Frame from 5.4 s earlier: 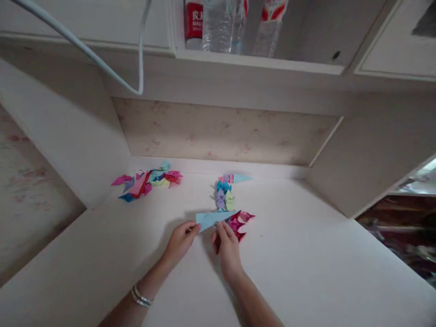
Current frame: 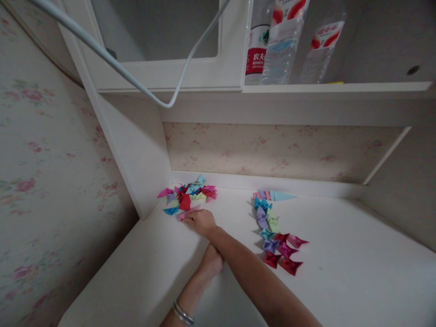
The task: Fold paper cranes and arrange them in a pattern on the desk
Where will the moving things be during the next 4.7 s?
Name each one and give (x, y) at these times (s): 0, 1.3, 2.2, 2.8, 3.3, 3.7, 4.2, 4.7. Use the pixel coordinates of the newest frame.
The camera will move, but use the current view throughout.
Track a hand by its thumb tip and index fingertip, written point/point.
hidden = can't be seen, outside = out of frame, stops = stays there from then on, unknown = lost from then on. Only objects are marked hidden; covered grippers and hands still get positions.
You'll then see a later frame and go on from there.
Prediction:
pink paper airplane: (187, 214) (235, 233) (248, 237) (251, 241) (250, 238) stops
left hand: (231, 241)/(231, 239) (235, 244)/(235, 253) (237, 244)/(237, 255) (241, 244)/(240, 254) (238, 244)/(239, 252) (240, 244)/(240, 253) (234, 237)/(238, 243) (240, 243)/(240, 243)
right hand: (185, 219)/(186, 219) (248, 251)/(241, 250) (250, 247)/(247, 256) (246, 245)/(243, 255) (248, 245)/(248, 259) (248, 244)/(248, 259) (251, 242)/(251, 257) (250, 243)/(250, 256)

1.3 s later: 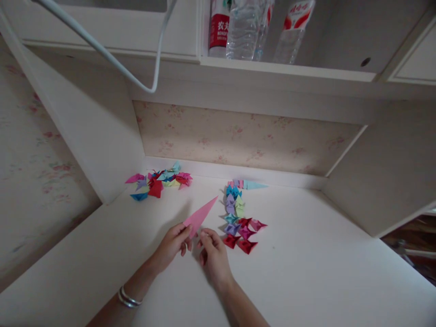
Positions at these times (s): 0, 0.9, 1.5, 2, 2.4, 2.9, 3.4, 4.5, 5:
pink paper airplane: (198, 217) (209, 220) (212, 224) (211, 221) (212, 222) (214, 221) (214, 220) (241, 197) (262, 181)
left hand: (194, 226)/(194, 235) (195, 226)/(195, 237) (199, 226)/(198, 236) (197, 226)/(198, 234) (198, 227)/(198, 235) (194, 220)/(198, 226) (199, 226)/(201, 226) (199, 225)/(201, 235) (207, 235)/(199, 247)
right hand: (204, 232)/(200, 233) (207, 228)/(204, 238) (204, 227)/(201, 236) (207, 227)/(205, 240) (206, 226)/(205, 240) (209, 225)/(209, 238) (209, 225)/(208, 238) (235, 204)/(237, 216) (260, 181)/(260, 183)

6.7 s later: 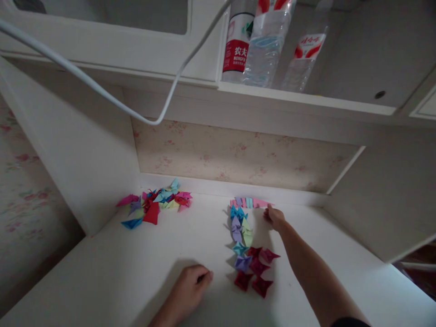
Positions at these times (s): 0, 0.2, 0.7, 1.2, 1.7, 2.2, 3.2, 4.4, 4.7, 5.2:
pink paper crane: (183, 200) (183, 200) (183, 200) (183, 200) (183, 200) (183, 200) (195, 228) (220, 277) (229, 261) (228, 265)
left hand: (212, 272)/(206, 289) (212, 274)/(207, 292) (211, 275)/(208, 290) (211, 278)/(209, 292) (211, 279)/(209, 293) (195, 244)/(196, 248) (197, 242)/(197, 241) (225, 303)/(225, 314) (222, 295)/(230, 280) (222, 273)/(224, 268)
right hand: (268, 202)/(265, 207) (276, 207)/(273, 213) (226, 303)/(226, 324) (224, 309)/outside (224, 311)/outside (225, 307)/outside (228, 299)/(231, 322) (227, 275)/(223, 285) (238, 267)/(233, 272) (239, 272)/(235, 275)

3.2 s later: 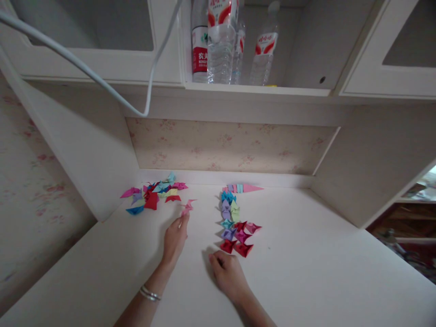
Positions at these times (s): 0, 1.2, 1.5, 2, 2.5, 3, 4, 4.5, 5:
pink paper crane: (187, 207) (204, 237) (212, 226) (211, 229) (210, 230) (210, 230) (210, 231) (211, 229) (208, 232)
left hand: (187, 215)/(189, 217) (207, 254)/(207, 262) (203, 247)/(210, 238) (205, 233)/(208, 232) (205, 235)/(206, 234) (205, 234)/(205, 233) (200, 230)/(203, 232) (207, 236)/(209, 234) (199, 223)/(200, 224)
right hand: (212, 254)/(214, 270) (209, 235)/(207, 244) (218, 230)/(216, 235) (218, 232)/(217, 237) (215, 233)/(211, 236) stops

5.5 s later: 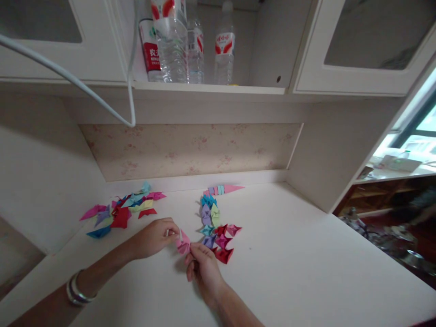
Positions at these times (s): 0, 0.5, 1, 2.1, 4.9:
pink paper crane: (183, 243) (216, 206) (222, 202) stops
left hand: (178, 236)/(179, 240) (208, 200)/(209, 203) (219, 198)/(219, 196) (221, 198)/(220, 197) unknown
right hand: (193, 243)/(188, 252) (185, 250)/(174, 264) (171, 257)/(166, 276) (168, 271)/(164, 282) (148, 221)/(147, 216)

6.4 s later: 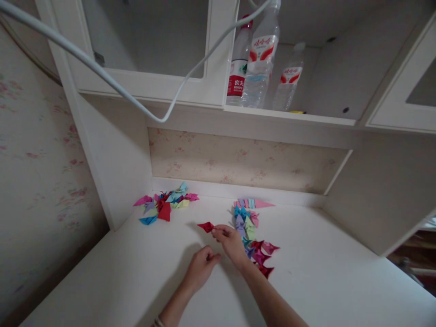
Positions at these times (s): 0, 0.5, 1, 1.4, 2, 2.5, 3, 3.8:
red paper boat: (206, 227) (227, 252) (226, 250) (229, 253) stops
left hand: (218, 255)/(211, 261) (219, 250)/(219, 250) (218, 247)/(217, 249) (220, 250)/(219, 258) (221, 250)/(221, 255) (223, 252)/(222, 256) stops
right hand: (214, 231)/(212, 231) (241, 252)/(237, 260) (238, 250)/(233, 253) (240, 251)/(236, 258) (242, 250)/(239, 262) (243, 251)/(240, 261) (244, 250)/(242, 261) (244, 249)/(242, 265)

